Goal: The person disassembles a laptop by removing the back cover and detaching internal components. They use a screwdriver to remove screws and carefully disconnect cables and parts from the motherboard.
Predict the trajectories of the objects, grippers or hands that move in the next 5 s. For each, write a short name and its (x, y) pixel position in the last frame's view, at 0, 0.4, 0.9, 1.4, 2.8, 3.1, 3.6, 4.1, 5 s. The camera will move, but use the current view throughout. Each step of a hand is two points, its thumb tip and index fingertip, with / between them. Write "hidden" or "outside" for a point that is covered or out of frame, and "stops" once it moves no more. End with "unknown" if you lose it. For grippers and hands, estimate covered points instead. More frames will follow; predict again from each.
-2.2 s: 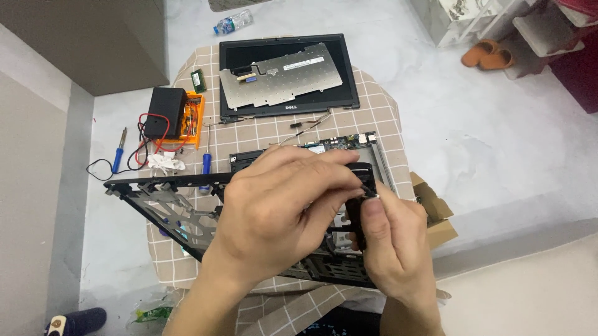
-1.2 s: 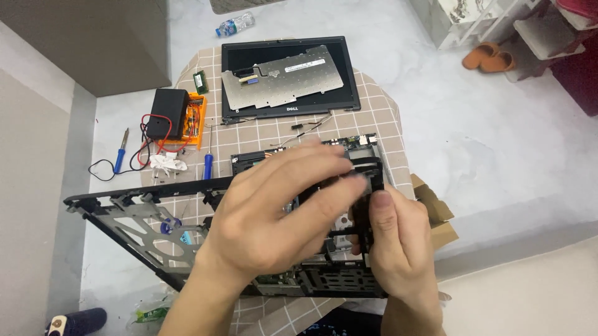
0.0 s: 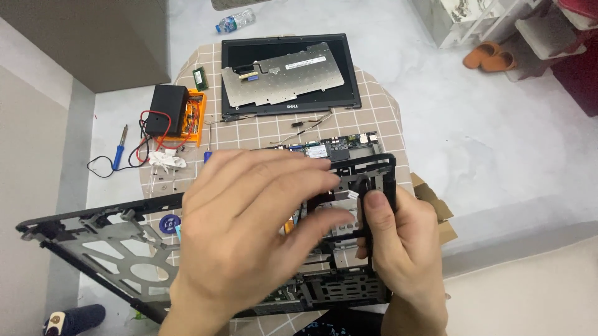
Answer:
black laptop palmrest frame: (229, 247) (235, 248) (230, 247) (228, 247) (260, 236) (243, 244) (235, 249) (241, 246) (242, 224)
left hand: (352, 203)/(331, 179) (341, 186)/(337, 182) (340, 194)/(334, 192) (329, 198)/(326, 172) (346, 183)/(344, 179) (345, 208)/(338, 166) (330, 216)/(321, 174) (335, 241)/(332, 161) (336, 172)/(336, 138)
right hand: (374, 193)/(372, 228) (373, 195)/(369, 230) (376, 192)/(370, 195) (363, 182)/(365, 225) (370, 180)/(368, 236) (381, 181)/(379, 228) (379, 175)/(375, 225) (366, 169)/(368, 219) (367, 181)/(358, 191)

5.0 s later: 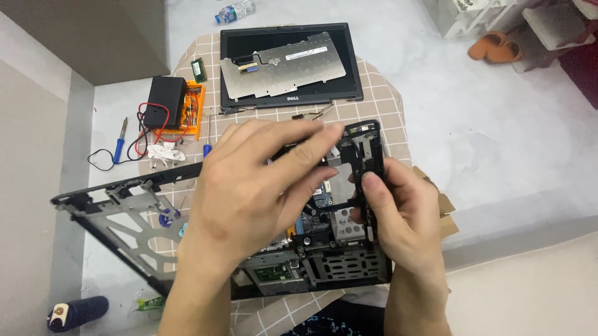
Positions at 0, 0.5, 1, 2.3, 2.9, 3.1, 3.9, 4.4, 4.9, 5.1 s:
black laptop palmrest frame: (238, 219) (252, 215) (248, 221) (248, 247) (237, 232) (236, 227) (248, 220) (244, 224) (248, 222) (258, 216)
left hand: (335, 165)/(335, 130) (339, 164)/(331, 148) (345, 179)/(340, 168) (320, 193)/(320, 192) (305, 176)/(319, 174) (311, 172)/(321, 171) (330, 184)/(319, 172) (331, 168)/(322, 170) (324, 164)/(322, 166) (329, 164)/(317, 135)
right hand: (368, 174)/(359, 185) (358, 184)/(343, 181) (360, 178)/(365, 201) (332, 200)/(323, 202) (332, 196)/(328, 187) (334, 190)/(330, 187) (336, 202)/(353, 199) (341, 194)/(354, 192) (345, 172)/(342, 168) (339, 173)/(338, 173)

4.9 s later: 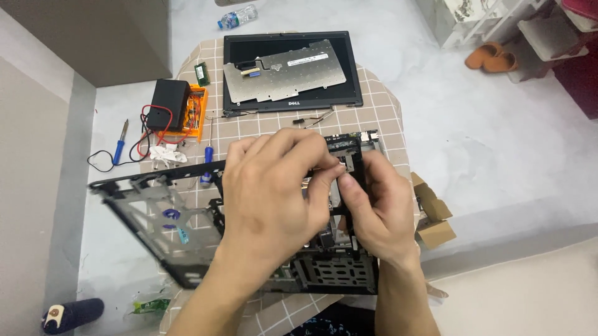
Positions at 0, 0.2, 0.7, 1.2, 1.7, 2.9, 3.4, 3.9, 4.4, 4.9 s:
black laptop palmrest frame: (252, 222) (262, 217) (254, 221) (255, 213) (253, 214) (241, 90) (312, 82) (399, 52) (420, 51) (326, 56)
silver-backed laptop keyboard: (285, 73) (285, 73) (285, 73) (285, 73) (285, 73) (285, 73) (285, 73) (286, 61) (281, 61) outside
left hand: (327, 167)/(325, 169) (332, 168)/(320, 140) (336, 159)/(323, 151) (351, 177)/(324, 148) (332, 160)/(323, 155) (256, 236)/(237, 207) (194, 113)/(211, 90) (281, 108)/(272, 47) (279, 92)/(252, 54) outside
right hand: (346, 176)/(344, 172) (341, 177)/(339, 177) (353, 171)/(352, 170) (362, 169)/(362, 177) (357, 170)/(355, 178) (255, 251)/(266, 197) (414, 98)/(400, 94) (470, 105)/(465, 104) (481, 95)/(475, 97) (391, 64)/(385, 62)

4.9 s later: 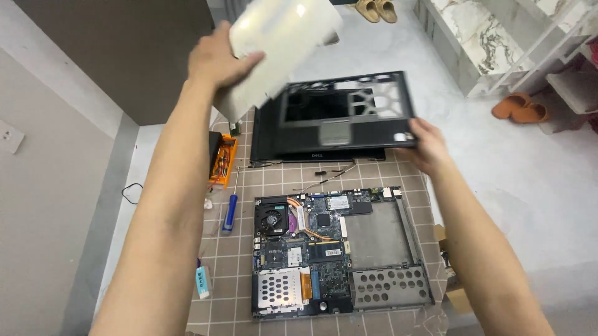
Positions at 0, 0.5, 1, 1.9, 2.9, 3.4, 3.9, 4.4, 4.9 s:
black laptop palmrest frame: (346, 112) (316, 134) stops
silver-backed laptop keyboard: (273, 45) (314, 121) (307, 132) stops
laptop base with motherboard: (336, 248) (336, 248) (334, 253) (320, 284) (319, 250) stops
blue-handled screwdriver: (233, 202) (233, 202) (233, 202) (233, 202) (233, 202) (233, 202) (233, 202) (228, 199) (256, 236)
left hand: (260, 55)/(233, 38) (305, 122)/(294, 95) (281, 210)/(266, 184) (245, 274)/(224, 258) (268, 267)/(249, 245) (266, 270)/(248, 247) (232, 254)/(218, 237) (227, 228)/(230, 212) (250, 235)/(258, 227)
right hand: (409, 121)/(404, 118) (371, 144)/(377, 134) (379, 169)/(390, 151) (376, 247)/(395, 238) (292, 249)/(295, 223) (289, 242)/(296, 236) (287, 237)/(297, 237) (286, 240)/(283, 227) (288, 238)/(285, 222)

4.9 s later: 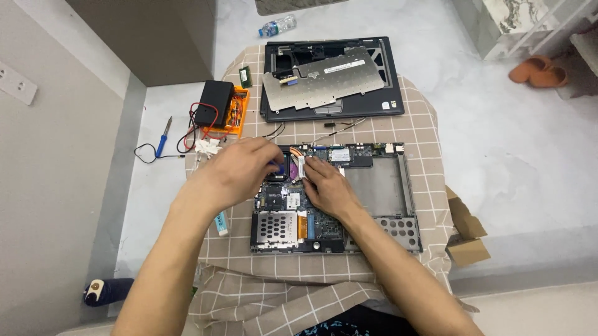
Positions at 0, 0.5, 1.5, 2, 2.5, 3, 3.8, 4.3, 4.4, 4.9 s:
blue-handled screwdriver: (278, 169) (285, 171) (288, 166) (289, 171) (292, 173) (291, 174) (291, 172) (289, 172) (289, 172) (293, 165)
left hand: (273, 166)/(280, 160) (280, 170)/(285, 162) (288, 167)/(293, 157) (297, 161)/(280, 153) (289, 172)/(297, 174) (283, 173)/(291, 179) (284, 172)/(293, 177) (285, 172)/(292, 180) (285, 173)/(292, 183) (292, 165)/(290, 159)
right hand: (304, 182)/(301, 167) (305, 181)/(314, 182) stops

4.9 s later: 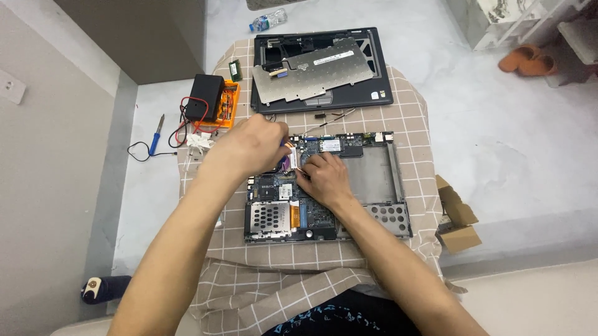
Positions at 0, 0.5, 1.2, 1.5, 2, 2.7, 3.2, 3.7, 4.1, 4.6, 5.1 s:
blue-handled screwdriver: (283, 152) (286, 151) (281, 152) (283, 146) (280, 151) (282, 152) (286, 143) (283, 152) (279, 151) (277, 131) (280, 132)
left hand: (281, 151)/(279, 146) (288, 151)/(286, 130) (292, 126)/(260, 134) (285, 151)/(292, 144) (292, 129)/(271, 132) (302, 124)/(265, 135) (292, 154)/(291, 142) (280, 151)/(294, 136) (294, 136)/(260, 132) (281, 116)/(266, 113) (284, 120)/(278, 114)

